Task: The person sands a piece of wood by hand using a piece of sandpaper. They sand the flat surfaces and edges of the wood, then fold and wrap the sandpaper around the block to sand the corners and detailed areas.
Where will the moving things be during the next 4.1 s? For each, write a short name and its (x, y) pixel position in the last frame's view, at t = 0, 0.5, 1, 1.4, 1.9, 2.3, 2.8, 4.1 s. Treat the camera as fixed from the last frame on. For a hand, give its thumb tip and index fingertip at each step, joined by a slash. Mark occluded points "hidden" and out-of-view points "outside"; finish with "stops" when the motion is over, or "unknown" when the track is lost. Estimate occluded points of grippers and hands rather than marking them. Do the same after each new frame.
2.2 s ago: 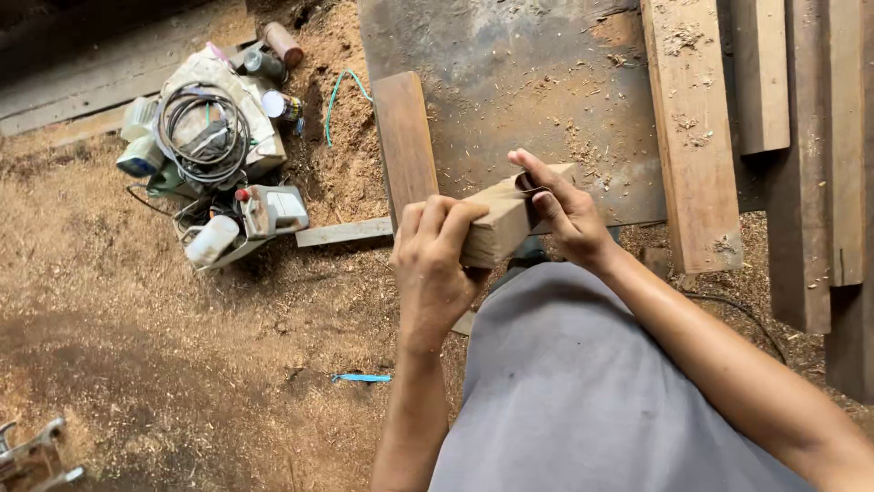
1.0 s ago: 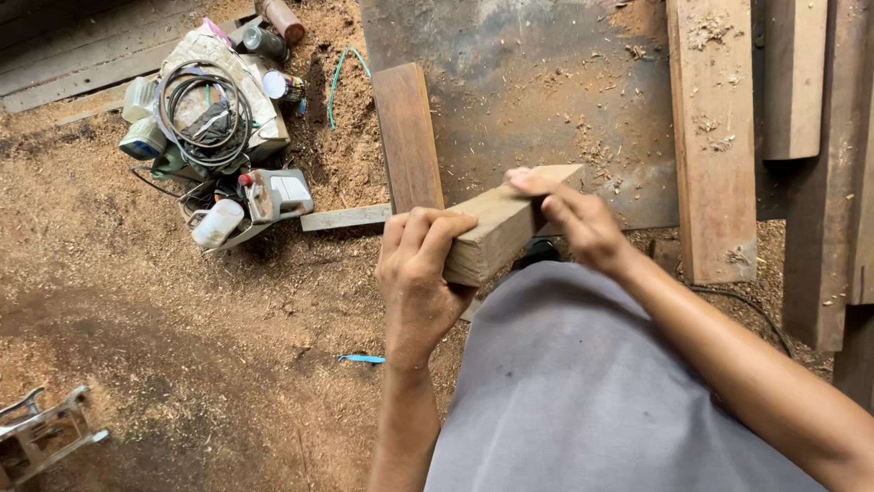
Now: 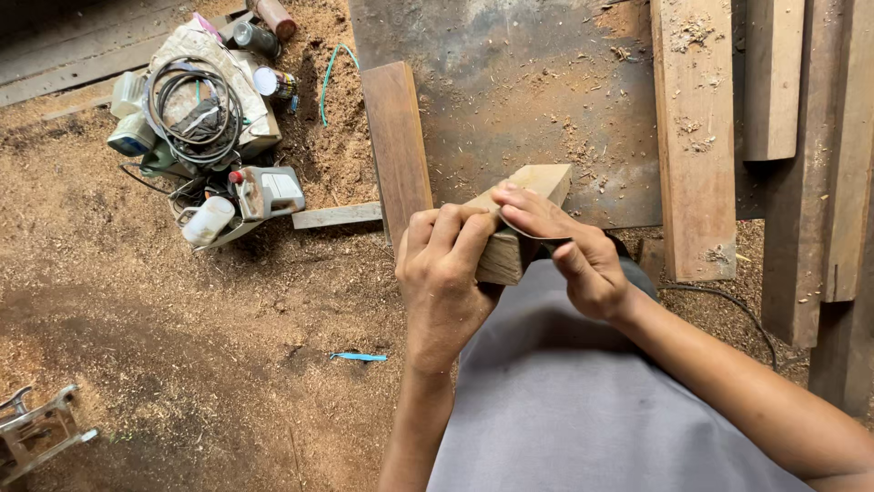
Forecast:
wooden board with angled ends: (500, 230) (520, 230) (536, 226) (535, 226) (512, 220) (517, 222) (501, 220) (519, 223)
piece of brown sandpaper: (535, 239) (543, 217) (566, 203) (564, 207) (546, 218) (551, 220) (534, 236) (550, 231)
left hand: (507, 248)/(494, 219) (507, 257)/(502, 222) (517, 257)/(517, 222) (511, 249)/(514, 216) (505, 235)/(499, 192) (480, 238)/(503, 191) (484, 236)/(493, 194) (506, 236)/(510, 194)
right hand: (566, 248)/(515, 213) (564, 217)/(520, 192) (568, 200)/(530, 169) (576, 201)/(534, 178) (549, 256)/(537, 174) (535, 267)/(545, 173) (519, 274)/(541, 201) (546, 279)/(567, 194)

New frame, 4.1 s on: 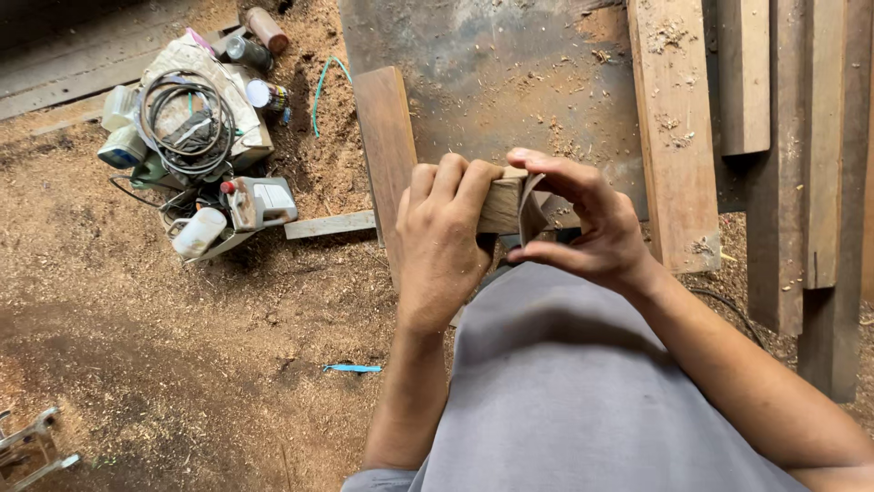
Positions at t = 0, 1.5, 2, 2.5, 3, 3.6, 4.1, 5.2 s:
wooden board with angled ends: (501, 202) (498, 214) (498, 216) (486, 229) (521, 212) (546, 226) (564, 210) (655, 247)
piece of brown sandpaper: (531, 209) (531, 197) (510, 197) (494, 221) (560, 186) (592, 187) (592, 183) (585, 180)
left hand: (489, 217)/(491, 173) (531, 261)/(492, 201) (535, 250)/(475, 196) (520, 253)/(462, 155) (561, 263)/(517, 171) (559, 286)/(519, 172) (437, 203)/(420, 153) (574, 263)/(547, 185)
right hand: (530, 258)/(545, 171) (535, 216)/(522, 158) (534, 199)/(492, 187) (537, 222)/(489, 214) (571, 222)/(543, 179) (565, 253)/(602, 201) (587, 241)/(595, 178) (615, 198)/(616, 191)

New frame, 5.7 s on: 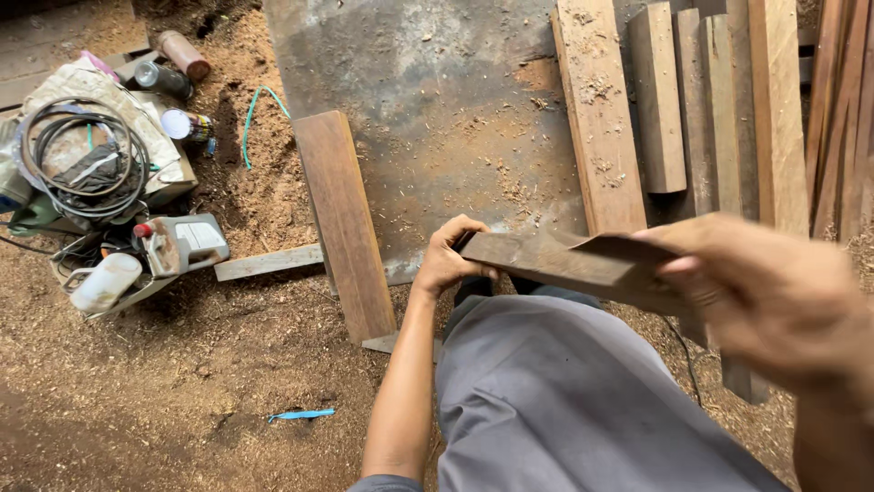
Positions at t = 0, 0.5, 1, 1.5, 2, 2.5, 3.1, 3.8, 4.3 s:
wooden board with angled ends: (580, 267) (484, 238) (554, 265) (528, 265) (509, 263) (519, 254) (523, 266) (540, 226) (533, 251)
piece of brown sandpaper: (625, 249) (448, 212) (559, 235) (581, 263) (565, 246) (532, 209) (523, 216) (498, 310) (571, 221)
left hand: (497, 274)/(486, 234) (498, 247)/(484, 207) (565, 299)/(557, 233) (565, 290)/(556, 235) (559, 282)/(534, 221) (553, 259)/(517, 210) (561, 263)/(525, 220) (548, 256)/(517, 204) (558, 260)/(516, 206)
right hand: (666, 264)/(644, 239) (489, 248)/(511, 241) (602, 298)/(609, 273) (613, 300)/(606, 273) (538, 293)/(514, 264) (548, 233)/(530, 207) (540, 242)/(527, 220) (508, 308)/(490, 299) (583, 229)/(551, 214)

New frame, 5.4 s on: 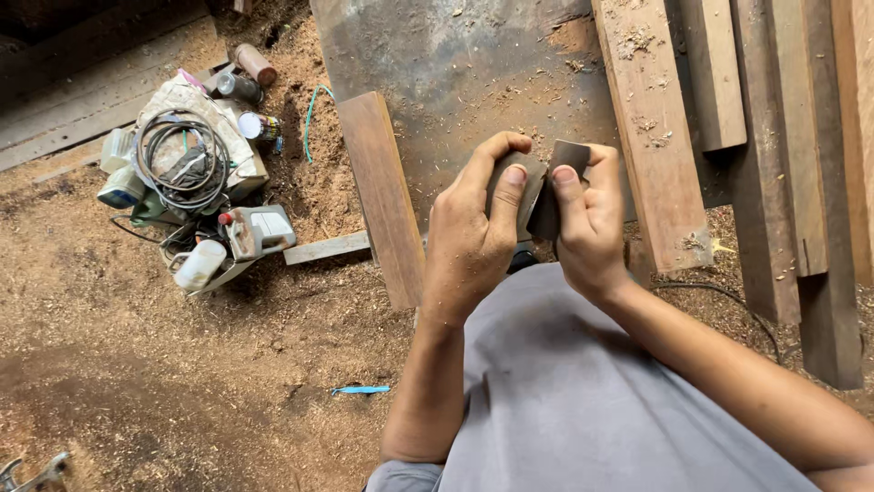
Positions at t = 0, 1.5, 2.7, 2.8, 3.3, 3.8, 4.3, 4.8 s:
piece of brown sandpaper: (563, 175) (555, 187) (548, 185) (546, 187) (544, 188) (544, 184) (545, 184) (536, 185)
left hand: (520, 164)/(521, 134) (524, 166)/(506, 124) (513, 161)/(504, 123) (513, 163)/(504, 126) (512, 167)/(507, 129) (510, 168)/(514, 152) stops
right hand: (563, 169)/(570, 158) (561, 214)/(550, 157) (553, 218)/(539, 148) (544, 212)/(527, 145) (544, 225)/(525, 145) (548, 243)/(532, 144) (529, 227)/(521, 143) (527, 222)/(518, 147)

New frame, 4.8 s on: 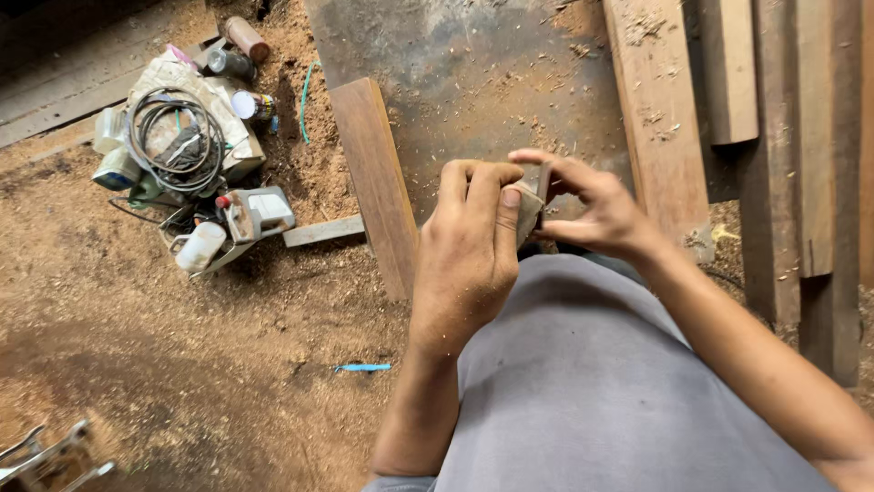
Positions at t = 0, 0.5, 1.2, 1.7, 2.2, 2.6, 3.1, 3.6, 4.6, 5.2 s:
wooden board with angled ends: (529, 209) (529, 199) (529, 203) (526, 200) (528, 200) (519, 202) (512, 196) (518, 196) (518, 207) (516, 207)
piece of brown sandpaper: (541, 191) (547, 193) (539, 172) (538, 180) (540, 183) (538, 196) (524, 202) (537, 204) (540, 194) (540, 187)
left hand: (509, 180)/(515, 168) (512, 178)/(519, 168) (512, 169)/(523, 166) (500, 155)/(511, 151) (502, 157)/(512, 157) (499, 160)/(507, 157) (498, 156)/(507, 155) (502, 158)/(509, 154) (505, 169)/(516, 164) (503, 168)/(508, 161)
right hand: (530, 230)/(522, 150) (549, 238)/(538, 155) (551, 195)/(538, 155) (541, 222)/(527, 143) (532, 230)/(516, 147) (522, 236)/(522, 148) (527, 244)/(533, 157) (537, 234)/(518, 165) (552, 236)/(535, 149) (547, 233)/(532, 145)

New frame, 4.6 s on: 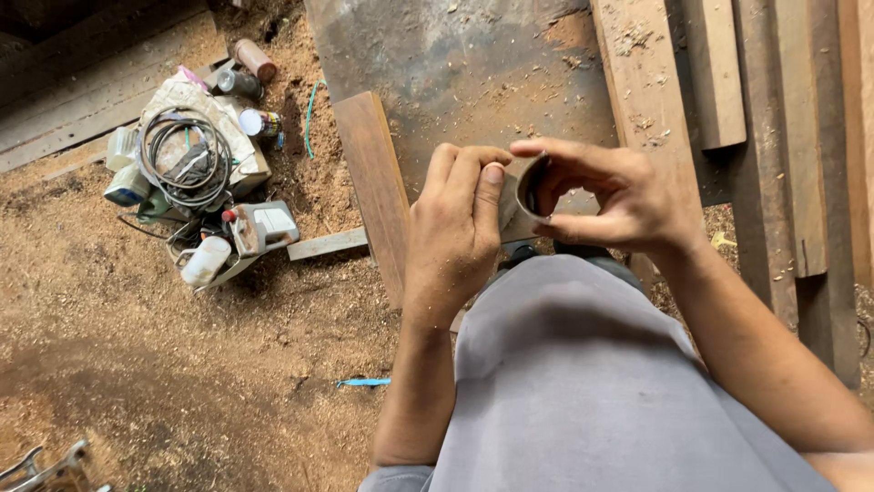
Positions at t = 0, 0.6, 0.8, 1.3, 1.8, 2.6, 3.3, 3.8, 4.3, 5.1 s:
wooden board with angled ends: (508, 200) (506, 200) (517, 192) (506, 200) (470, 211) (489, 242) (499, 228) (504, 226) (496, 222) (495, 218)
piece of brown sandpaper: (531, 189) (531, 182) (547, 170) (538, 180) (496, 194) (528, 219) (507, 219) (523, 210) (512, 218) (511, 191)
left hand: (494, 162)/(505, 159) (492, 162)/(498, 156) (500, 164)/(506, 154) (486, 163)/(494, 152) (437, 182)/(432, 150) (460, 220)/(471, 205) (479, 188)/(472, 200) (485, 186)/(465, 200) (466, 177)/(465, 196) (464, 178)/(467, 194)
right hand: (544, 229)/(525, 145) (540, 227)/(522, 142) (542, 205)/(521, 137) (538, 233)/(525, 133) (500, 209)/(480, 178) (525, 259)/(538, 185) (504, 264)/(489, 173) (521, 258)/(497, 171) (512, 263)/(485, 170) (506, 251)/(480, 169)

